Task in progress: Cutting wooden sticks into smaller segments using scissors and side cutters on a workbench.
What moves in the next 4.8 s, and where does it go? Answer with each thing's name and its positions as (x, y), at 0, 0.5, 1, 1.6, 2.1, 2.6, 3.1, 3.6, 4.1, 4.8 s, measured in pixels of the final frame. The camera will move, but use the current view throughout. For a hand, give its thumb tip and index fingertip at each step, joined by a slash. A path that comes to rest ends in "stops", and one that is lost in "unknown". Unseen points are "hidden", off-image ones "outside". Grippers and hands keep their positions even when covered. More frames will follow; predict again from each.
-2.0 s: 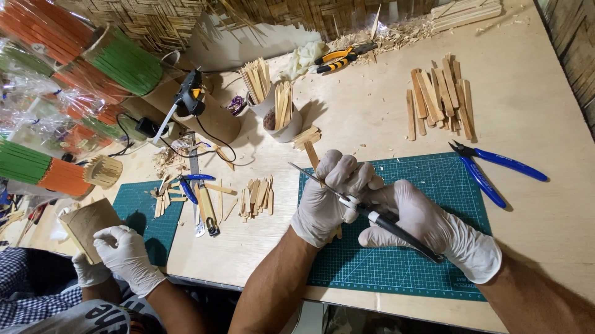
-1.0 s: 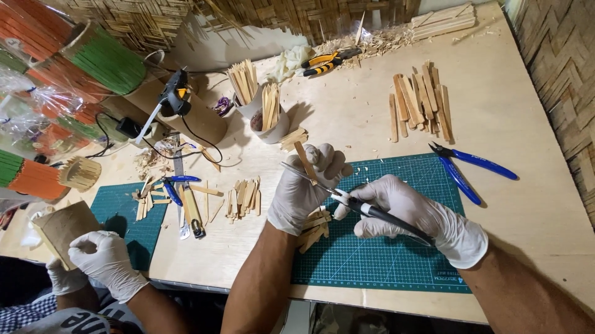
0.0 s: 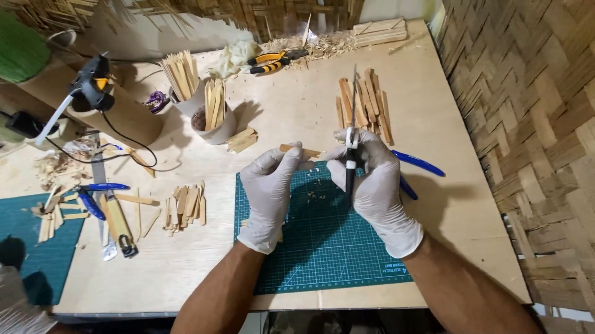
black and white scissors: (352, 147) (349, 150) (338, 158) (357, 140) (361, 131) (360, 137) (335, 171) (332, 169) (357, 141) (354, 137)
brown wooden stick segment: (299, 151) (304, 154) (308, 156) (325, 164) (326, 167) (307, 160) (311, 162) (314, 164) (318, 166) (293, 151)
left hand: (300, 150)/(299, 149) (305, 151)/(302, 152) (315, 156)/(308, 157) (327, 162)/(322, 158) (328, 166)/(326, 160) (312, 160)/(308, 157) (324, 159)/(317, 157) (324, 165)/(317, 160) (330, 165)/(323, 164) (301, 152)/(299, 146)
right hand: (326, 161)/(337, 133) (324, 164)/(331, 138) (325, 164)/(329, 144) (337, 157)/(348, 134) (341, 162)/(340, 147) (326, 161)/(341, 131) (329, 161)/(332, 142) (325, 164)/(334, 139) (336, 158)/(351, 129) (326, 163)/(337, 137)

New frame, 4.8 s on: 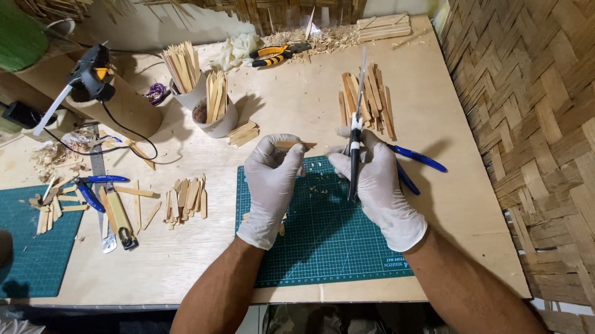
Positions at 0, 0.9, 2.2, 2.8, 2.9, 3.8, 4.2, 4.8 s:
black and white scissors: (356, 132) (334, 150) (313, 163) (315, 165) (315, 166) (311, 164) (314, 162) (316, 160)
brown wooden stick segment: (295, 145) (281, 131) (276, 129) (275, 132) (275, 133) (274, 131) (273, 128) (278, 128)
left hand: (303, 146)/(300, 140) (290, 132)/(294, 139) (286, 131)/(291, 140) (288, 133)/(294, 143) (288, 134)/(294, 144) (290, 132)/(295, 143) (296, 132)/(297, 143) (306, 138)/(304, 138)
right hand: (327, 157)/(339, 132) (317, 173)/(318, 150) (302, 193)/(309, 184) (304, 192)/(303, 173) (302, 192)/(303, 173) (300, 185)/(306, 163) (308, 180)/(311, 159) (314, 179)/(313, 153)

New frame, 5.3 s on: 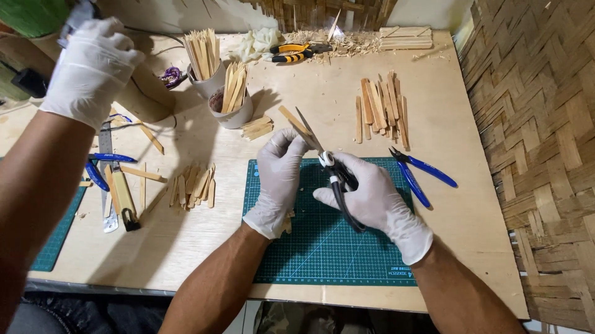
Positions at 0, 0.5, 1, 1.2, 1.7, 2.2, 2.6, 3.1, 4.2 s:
black and white scissors: (329, 165) (340, 169) (339, 171) (339, 170) (339, 171) (338, 171) (337, 171) (337, 171) (378, 133)
brown wooden stick segment: (294, 122) (302, 121) (304, 125) (306, 126) (308, 127) (308, 128) (308, 129) (308, 128) (327, 139)
left hand: (314, 130)/(314, 137) (312, 139)/(312, 143) (314, 142)/(312, 146) (315, 144)/(313, 147) (313, 147)/(313, 150) (313, 148)/(315, 149) (315, 148)/(316, 149) (317, 148)/(316, 150) (330, 156)/(330, 157)
right hand: (315, 192)/(322, 159) (330, 198)/(324, 170) (332, 201)/(324, 180) (332, 201)/(324, 180) (331, 201)/(326, 178) (332, 200)/(327, 175) (331, 200)/(324, 180) (332, 200)/(325, 184) (349, 154)/(360, 126)

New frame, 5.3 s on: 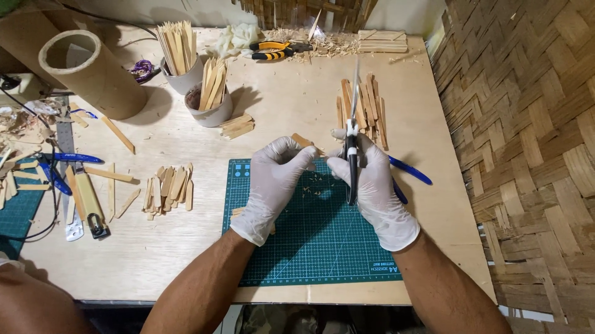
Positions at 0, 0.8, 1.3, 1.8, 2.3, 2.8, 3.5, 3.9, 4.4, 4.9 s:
black and white scissors: (351, 136) (353, 136) (355, 135) (351, 139) (351, 148) (356, 144) (387, 125) (361, 130) (367, 129) (377, 126)
brown wooden stick segment: (306, 144) (307, 145) (308, 145) (310, 150) (312, 152) (324, 150) (338, 152) (310, 137) (329, 151) (333, 161)
left hand: (319, 150)/(313, 155) (318, 150)/(312, 157) (322, 148)/(318, 147) (323, 154)/(319, 155) (324, 155)/(319, 158) (324, 155)/(317, 137) (328, 168)/(332, 160) (317, 152)/(319, 143) (340, 165)/(340, 168) (339, 177)/(338, 174)
right hand: (327, 159)/(335, 133) (324, 157)/(336, 131) (326, 156)/(338, 131) (323, 161)/(337, 131) (329, 160)/(348, 128) (339, 155)/(359, 124) (347, 145)/(362, 132) (333, 155)/(341, 134) (333, 153)/(349, 124) (340, 149)/(356, 121)

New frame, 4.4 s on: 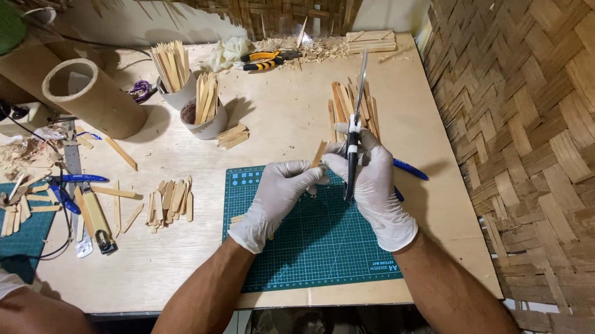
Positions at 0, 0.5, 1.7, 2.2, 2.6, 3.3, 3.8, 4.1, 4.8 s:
black and white scissors: (354, 131) (365, 128) (349, 136) (345, 130) (346, 129) (340, 131) (337, 131) (332, 139) (320, 146)
left hand: (330, 168)/(331, 171) (331, 180)/(331, 178) (312, 154)/(309, 148) (240, 130)/(241, 125) (232, 134)/(232, 133) (246, 223)/(247, 218) (242, 221)/(239, 220) (256, 198)/(258, 185) (253, 235)/(253, 229)
right hand: (323, 157)/(337, 127) (330, 152)/(344, 124) (320, 159)/(334, 132) (330, 153)/(340, 136) (330, 148)/(343, 131) (327, 153)/(339, 130) (325, 155)/(335, 133) (312, 167)/(319, 140) (308, 172)/(314, 146)

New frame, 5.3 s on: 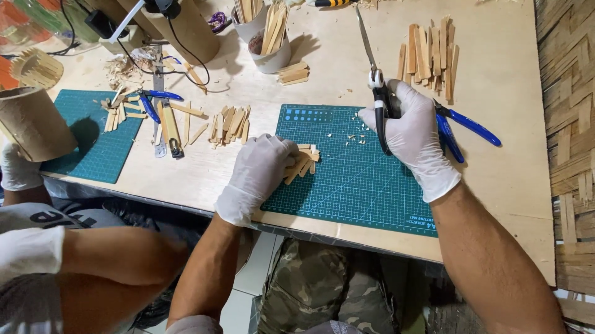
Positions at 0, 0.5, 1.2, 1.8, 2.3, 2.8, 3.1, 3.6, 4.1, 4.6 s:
black and white scissors: (377, 85) (375, 87) (372, 89) (373, 91) (417, 67) (394, 78) (364, 102) (357, 106) stops
pale wooden stick segment: hidden hidden hidden (341, 127) (375, 79) (349, 68) (322, 57) stops
left hand: (293, 162)/(291, 155) (293, 164)/(287, 158) (286, 161)/(286, 158) (329, 115)/(332, 117) (374, 85)/(375, 78) (363, 70)/(359, 83) (336, 59)/(339, 74) (331, 59)/(334, 76) stops
right hand: (360, 110)/(370, 84) (358, 110)/(367, 87) (360, 112)/(364, 92) (349, 124)/(355, 96) (384, 91)/(399, 65) (370, 101)/(378, 81) (348, 127)/(356, 119) (341, 130)/(349, 125) (345, 133)/(345, 116) (345, 133)/(347, 114)

